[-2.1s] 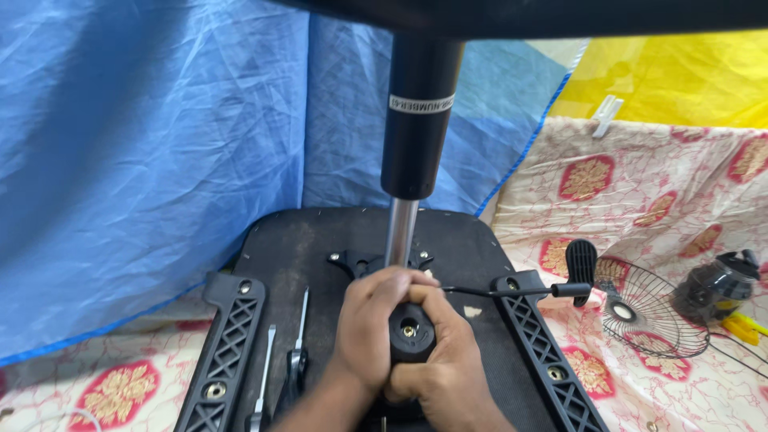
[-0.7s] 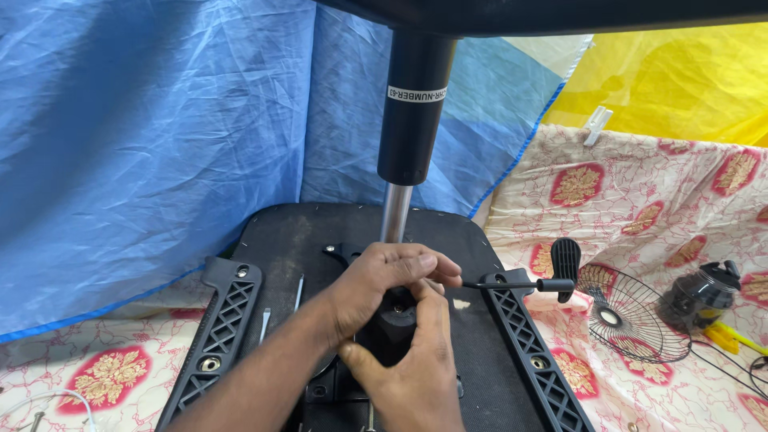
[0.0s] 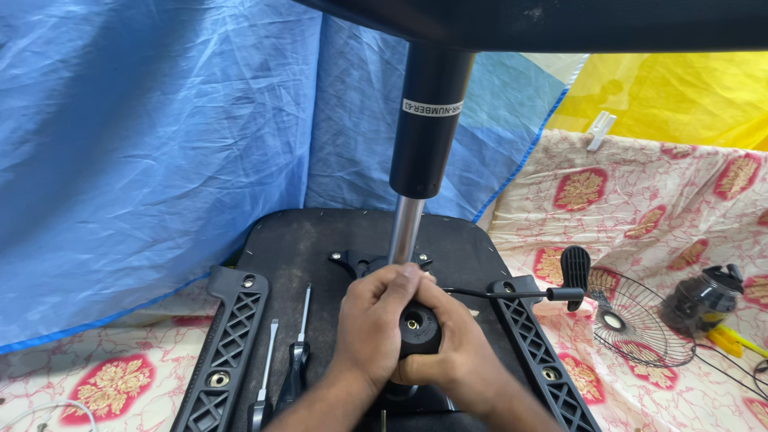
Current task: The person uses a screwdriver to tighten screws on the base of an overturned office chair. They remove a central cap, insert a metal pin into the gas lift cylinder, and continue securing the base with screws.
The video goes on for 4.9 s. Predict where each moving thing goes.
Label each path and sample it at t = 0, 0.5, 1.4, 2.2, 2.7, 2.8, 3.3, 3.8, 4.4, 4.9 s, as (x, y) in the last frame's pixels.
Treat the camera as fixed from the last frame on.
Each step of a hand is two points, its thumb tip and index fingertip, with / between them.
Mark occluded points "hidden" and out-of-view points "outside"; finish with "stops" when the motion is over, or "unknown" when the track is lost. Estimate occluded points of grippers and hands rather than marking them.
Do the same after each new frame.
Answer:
left hand: (409, 265)/(430, 284) (433, 265)/(451, 303) (422, 272)/(441, 294) (414, 284)/(432, 295) (405, 285)/(434, 291) (410, 285)/(442, 291) (385, 301)/(415, 293) (419, 291)/(449, 296) (401, 273)/(436, 285) (387, 299)/(413, 281)
right hand: (400, 368)/(386, 295) (373, 353)/(402, 284) (386, 367)/(398, 301) (383, 367)/(404, 289) (378, 363)/(414, 287) (370, 357)/(420, 290) (408, 380)/(391, 301) (383, 357)/(414, 294) (415, 331)/(419, 292) (426, 282)/(398, 290)

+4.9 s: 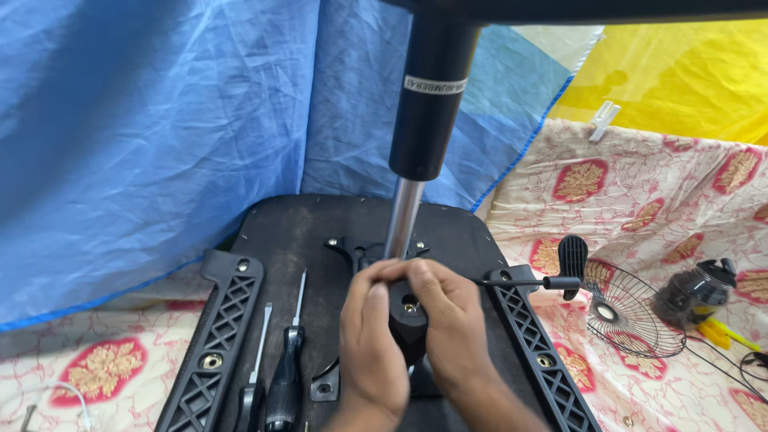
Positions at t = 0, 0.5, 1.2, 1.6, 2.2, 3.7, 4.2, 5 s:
left hand: (372, 284)/(400, 265) (376, 319)/(359, 288) (369, 258)/(403, 258) (368, 272)/(379, 254) (300, 351)/(334, 360) (408, 358)/(360, 290) (411, 353)/(366, 289) (412, 361)/(366, 293)
right hand: (413, 267)/(384, 275) (383, 279)/(368, 305) (401, 264)/(372, 282) (457, 257)/(422, 254) (471, 290)/(491, 256) (377, 328)/(396, 279) (387, 341)/(386, 279) (397, 341)/(378, 286)

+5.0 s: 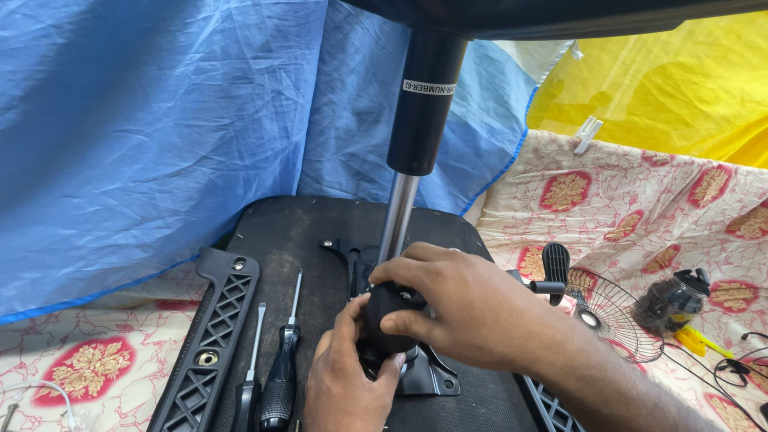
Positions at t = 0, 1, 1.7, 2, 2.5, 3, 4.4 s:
black tilt tension knob: (392, 317) (393, 322) (397, 321) (392, 311) (393, 336) (391, 326) (395, 318)
left hand: (406, 357)/(364, 292) (402, 357)/(364, 296) (397, 365)/(370, 301) (404, 358)/(365, 296) (401, 363)/(368, 303) (408, 359)/(373, 308) (404, 356)/(365, 306)
right hand: (396, 329)/(379, 280) (401, 332)/(379, 290) (380, 344)/(381, 288) (384, 313)/(388, 267) (410, 353)/(375, 308) (416, 334)/(395, 331) (407, 315)/(388, 302)

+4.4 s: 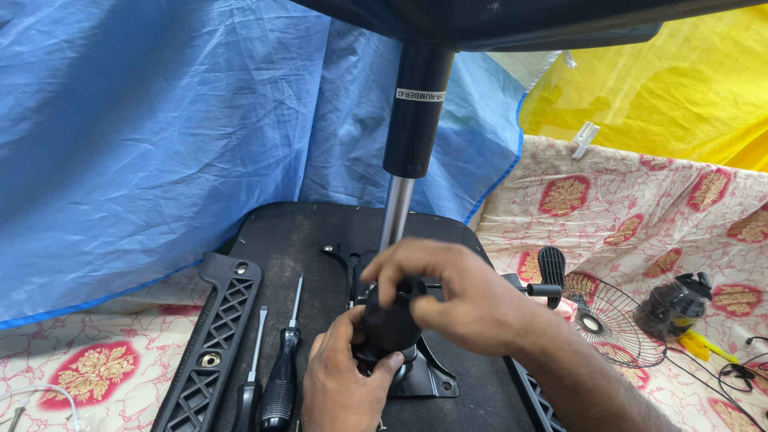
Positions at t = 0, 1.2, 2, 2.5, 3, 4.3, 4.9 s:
black tilt tension knob: (392, 319) (389, 301) (400, 298) (451, 273) (461, 306) (596, 311) hidden
left hand: (402, 358)/(364, 310) (409, 346)/(367, 296) (410, 351)/(362, 296) (405, 346)/(369, 296) (406, 341)/(369, 294) (403, 338)/(374, 294) (398, 330)/(374, 291)
right hand: (402, 313)/(383, 302) (377, 304)/(378, 281) (380, 312)/(392, 273) (443, 244)/(437, 236) (441, 283)/(438, 276) (589, 307)/(607, 282) (547, 425)/(552, 400)

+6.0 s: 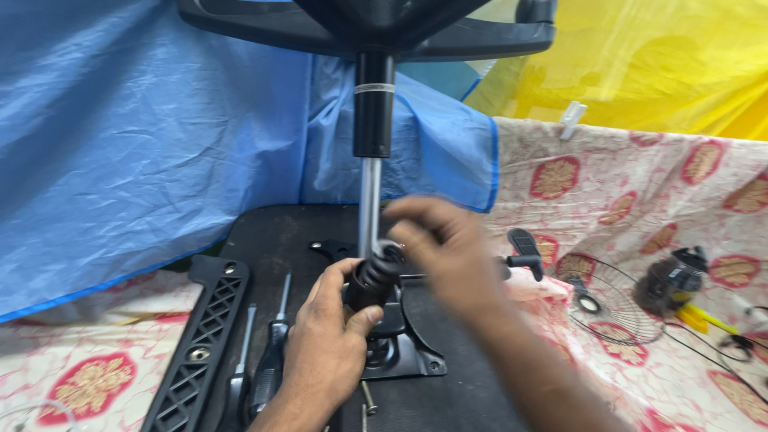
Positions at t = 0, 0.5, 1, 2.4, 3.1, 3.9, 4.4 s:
round metal cap washer: hidden hidden (443, 369) hidden hidden hidden (534, 386)
metal coil spring: (382, 264) (382, 264) (382, 264) (417, 250) (544, 303) (567, 359) (576, 381)
black plastic spring sleeve: (366, 294) (371, 303) (372, 309) (394, 277) (496, 272) (531, 348) (548, 384)
left hand: (378, 309)/(354, 269) (380, 313)/(346, 275) (383, 319)/(352, 281) (413, 296)/(393, 244) (497, 292)/(498, 244) (618, 409)/(599, 351) (364, 215)/(351, 204)
right hand: (401, 218)/(393, 205) (417, 261)/(403, 255) (429, 381)/(436, 344) (454, 277)/(457, 231) (588, 286)/(534, 284) (563, 370)/(556, 362) (569, 321)/(574, 305)

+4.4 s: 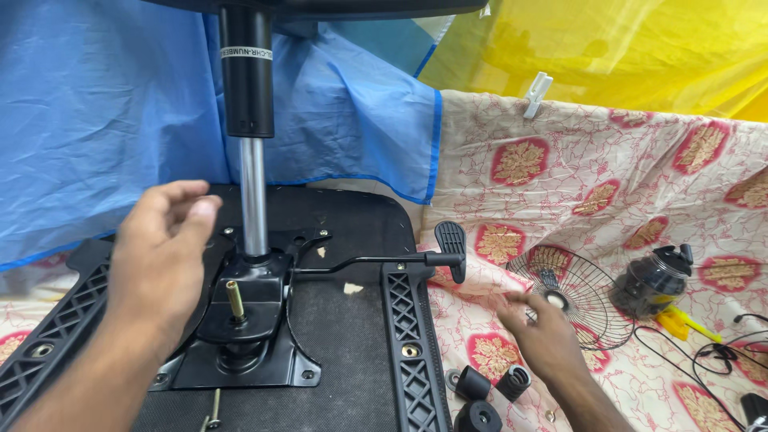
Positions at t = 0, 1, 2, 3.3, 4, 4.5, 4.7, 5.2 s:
gas lift cylinder with wheeled chair base: (247, 67) (236, 67) (236, 76) (251, 73) (251, 82) (264, 89) (264, 89) (254, 71)
black paddle adjustment lever: (444, 259) (444, 259) (444, 259) (449, 262) (444, 267) (444, 269) (436, 269) (391, 265)
left hand: (209, 197)/(206, 183) (274, 149)/(258, 114) (259, 162)/(237, 109) (268, 151)/(251, 114) (256, 166)/(234, 111) (273, 300)/(236, 232) (251, 314)/(236, 243) (231, 333)/(202, 263)
right hand: (498, 311)/(509, 293) (254, 400)/(265, 336) (239, 388)/(258, 333) (454, 211)/(451, 233) (470, 209)/(464, 228) (473, 210)/(464, 228) (454, 218)/(467, 215) (231, 163)/(247, 151)

